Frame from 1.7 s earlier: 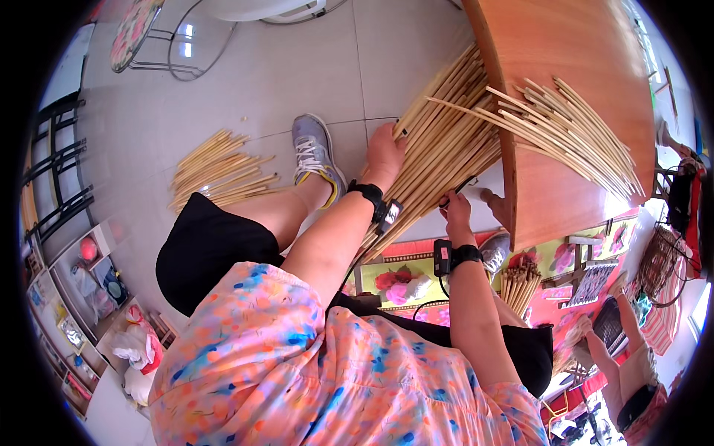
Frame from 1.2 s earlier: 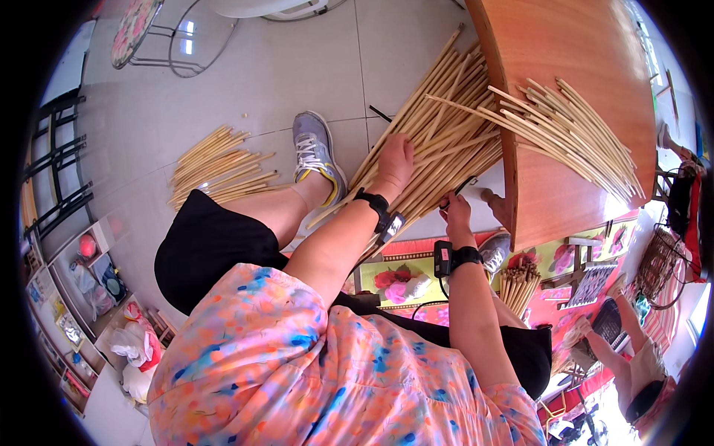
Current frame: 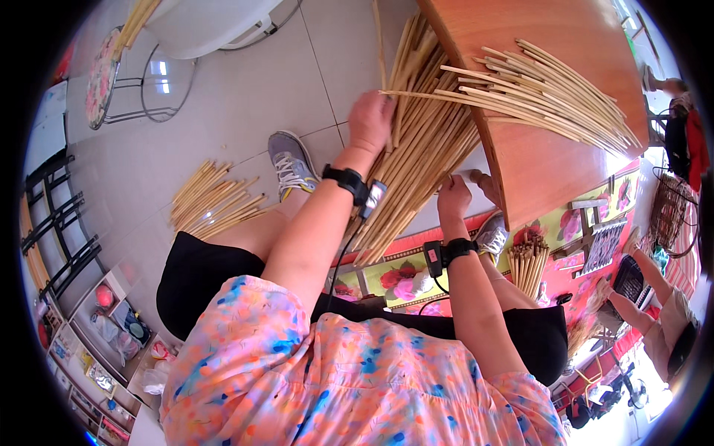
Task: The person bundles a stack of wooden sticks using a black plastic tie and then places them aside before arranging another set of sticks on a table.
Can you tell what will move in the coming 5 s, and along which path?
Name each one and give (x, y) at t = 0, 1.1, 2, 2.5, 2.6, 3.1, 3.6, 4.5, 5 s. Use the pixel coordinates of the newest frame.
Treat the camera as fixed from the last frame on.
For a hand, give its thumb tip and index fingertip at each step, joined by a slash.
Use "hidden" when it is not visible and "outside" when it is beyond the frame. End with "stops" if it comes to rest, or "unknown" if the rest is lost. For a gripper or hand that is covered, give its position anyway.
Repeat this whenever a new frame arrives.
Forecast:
bundle of long wooden sticks: (422, 139) (405, 144) (411, 134) (414, 133) (416, 136) (413, 141) (412, 138) (408, 141) (406, 137)
black plastic tie strap: (448, 182) (444, 173) (451, 187) (449, 190) (450, 193) (451, 194) (451, 199) (456, 186) (453, 184)
left hand: (392, 101)/(386, 100) (352, 100)/(347, 105) (377, 96)/(357, 81) (388, 146)/(383, 133) (393, 155)/(389, 139) (392, 107)/(382, 97) (419, 160)/(420, 156) (434, 196)/(436, 171) (430, 196)/(437, 171)
right hand: (450, 177)/(449, 179) (435, 167)/(435, 170) (444, 182)/(446, 191) (440, 187)/(441, 198) (443, 190)/(443, 200) (447, 192)/(446, 201) (452, 198)/(450, 201) (452, 185)/(448, 187) (455, 163)/(449, 168)

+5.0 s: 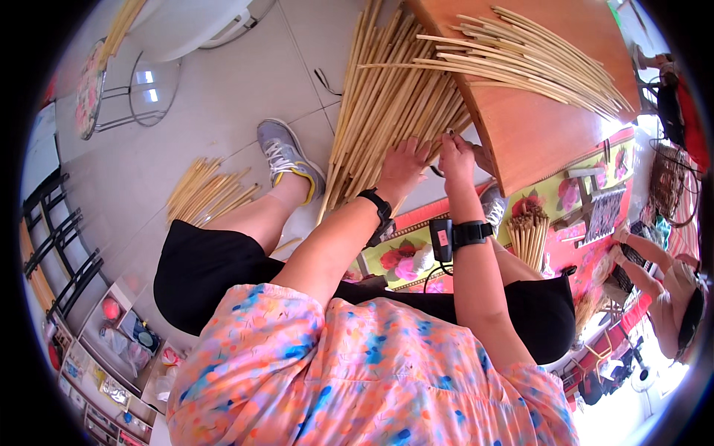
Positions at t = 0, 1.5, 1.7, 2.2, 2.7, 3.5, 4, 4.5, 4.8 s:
bundle of long wooden sticks: (393, 114) (414, 116) (417, 115) (419, 114) (410, 115) (377, 121) (378, 108) (351, 114) (351, 114)
black plastic tie strap: (444, 156) (405, 126) (422, 132) (426, 138) (408, 132) (384, 135) (398, 115) (386, 117) (393, 110)
left hand: (423, 170)/(427, 144) (416, 141)/(417, 136) (413, 148)/(414, 144) (426, 142)/(424, 139) (402, 136)/(402, 140) (372, 138)/(377, 141) (386, 122)/(383, 119) (365, 124)/(356, 121) (372, 108)/(370, 105)
right hand: (444, 135)/(439, 140) (397, 128)/(399, 134) (389, 127)/(393, 135) (390, 129)/(394, 139) (368, 128)/(375, 135) (402, 110)/(402, 108) (401, 118)/(394, 117) (414, 107)/(414, 114) (427, 109)/(420, 115)

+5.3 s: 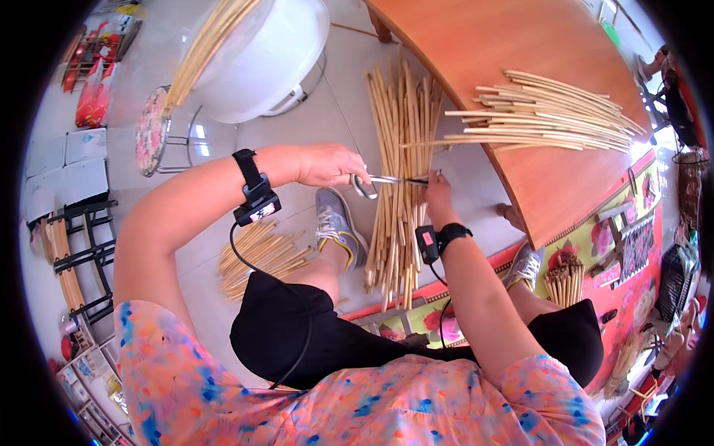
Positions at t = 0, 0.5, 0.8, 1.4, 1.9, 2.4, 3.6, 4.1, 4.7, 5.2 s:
bundle of long wooden sticks: (403, 178) (403, 178) (403, 178) (403, 178) (403, 178) (403, 178) (366, 169) (365, 178) stops
black plastic tie strap: (396, 180) (371, 185) (383, 189) (403, 196) (407, 190) (409, 186) (426, 175) (422, 193) (398, 170) (407, 172)
left hand: (352, 180)/(366, 184) (248, 184)/(237, 183) (206, 185)/(203, 177) (386, 168)/(390, 181) (388, 201)/(383, 188) (385, 188)/(376, 187) (414, 168)/(421, 168) (404, 185)/(412, 187) (400, 186)/(394, 178) (405, 190)/(407, 188)
right hand: (431, 172)/(429, 176) (420, 174)/(416, 181) (422, 173)/(423, 178) (433, 180)/(425, 185) (434, 174)/(426, 176) (444, 174)/(437, 182) (439, 170)/(434, 178) (424, 196)/(433, 188) (428, 180)/(433, 181) (425, 177)/(430, 184)

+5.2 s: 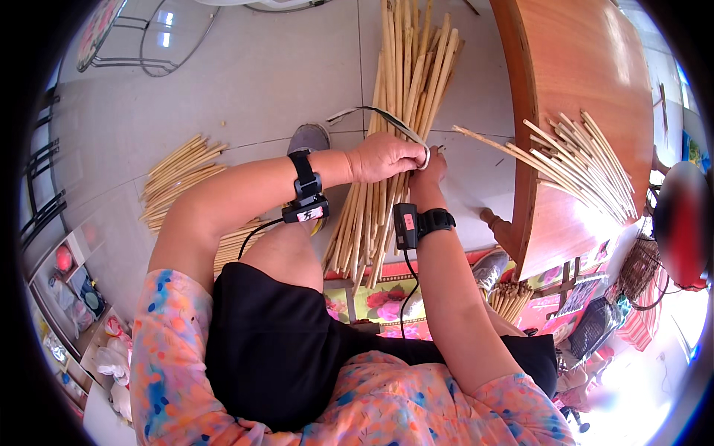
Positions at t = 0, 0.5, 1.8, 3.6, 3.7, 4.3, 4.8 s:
bundle of long wooden sticks: (396, 145) (396, 149) (384, 137) (385, 145) (381, 144) (382, 140) (383, 137)
left hand: (416, 167)/(418, 165) (422, 166)/(425, 165) (396, 145)/(402, 143) (398, 149)/(402, 148) (392, 152)/(397, 150) (395, 143)/(396, 139) (399, 144)/(393, 141)
right hand: (422, 147)/(422, 156) (416, 153)/(424, 155) (406, 150)/(407, 136) (421, 131)/(420, 135) (427, 127)/(423, 129) (433, 130)/(427, 131) (433, 124)/(427, 126)

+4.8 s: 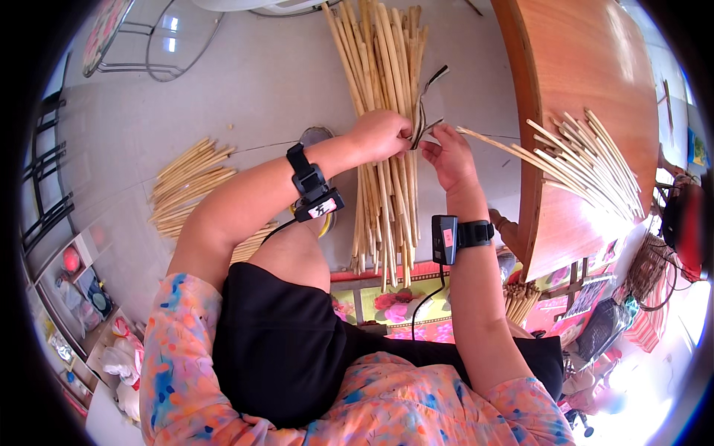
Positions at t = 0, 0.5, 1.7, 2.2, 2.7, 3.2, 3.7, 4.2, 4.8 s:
bundle of long wooden sticks: (388, 139) (392, 137) (392, 137) (392, 137) (392, 137) (392, 137) (392, 137) (392, 142) (360, 224)
black plastic tie strap: (417, 134) (418, 136) (410, 134) (407, 137) (408, 135) (409, 134) (407, 139) (402, 154) (396, 209)
left hand: (405, 146)/(399, 143) (407, 142)/(401, 142) (392, 139)/(395, 138) (396, 145)/(400, 140) (407, 139)/(411, 139) (389, 125)/(399, 118) (345, 90)/(338, 90) (401, 125)/(397, 118) (382, 196)/(400, 167)
right hand: (438, 126)/(433, 128) (430, 138)/(425, 142) (400, 149)/(402, 140) (400, 150)/(402, 140) (407, 150)/(413, 142) (427, 146)/(431, 150) (431, 146)/(436, 136) (403, 133)/(427, 118) (385, 199)/(436, 151)

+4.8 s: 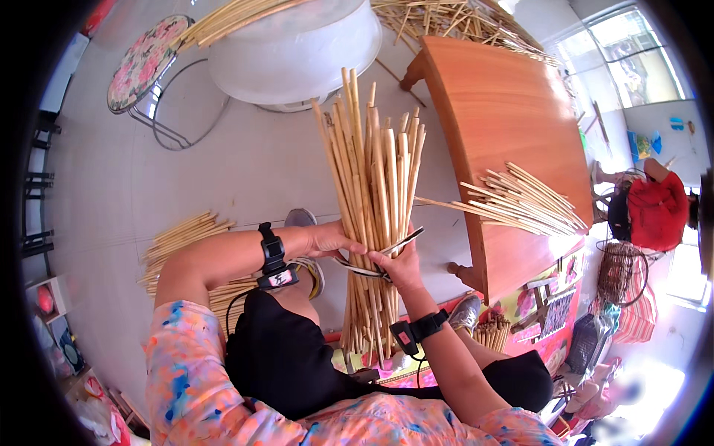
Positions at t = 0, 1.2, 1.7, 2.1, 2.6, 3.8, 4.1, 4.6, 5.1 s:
bundle of long wooden sticks: (375, 234) outside outside outside outside (490, 417) (470, 406) (459, 365) (393, 210)
black plastic tie strap: (375, 265) (400, 353) (434, 399) (421, 343) (421, 349) hidden hidden (370, 300) (336, 243)
left hand: (366, 251)/(375, 233) (416, 362)/(447, 303) (506, 395)/(536, 330) (601, 376)/(647, 322) (393, 240)/(422, 154) (401, 283)/(445, 282) (394, 285)/(431, 268) (429, 226)/(438, 208) (363, 157)/(374, 168)
right hand: (369, 254)/(400, 217) (426, 356)/(498, 286) (524, 370)/(568, 319) (508, 320)/(523, 302) (488, 343)/(509, 317) (490, 282)/(471, 248) (465, 276)/(449, 242) (479, 230)/(443, 208) (408, 162)/(379, 167)

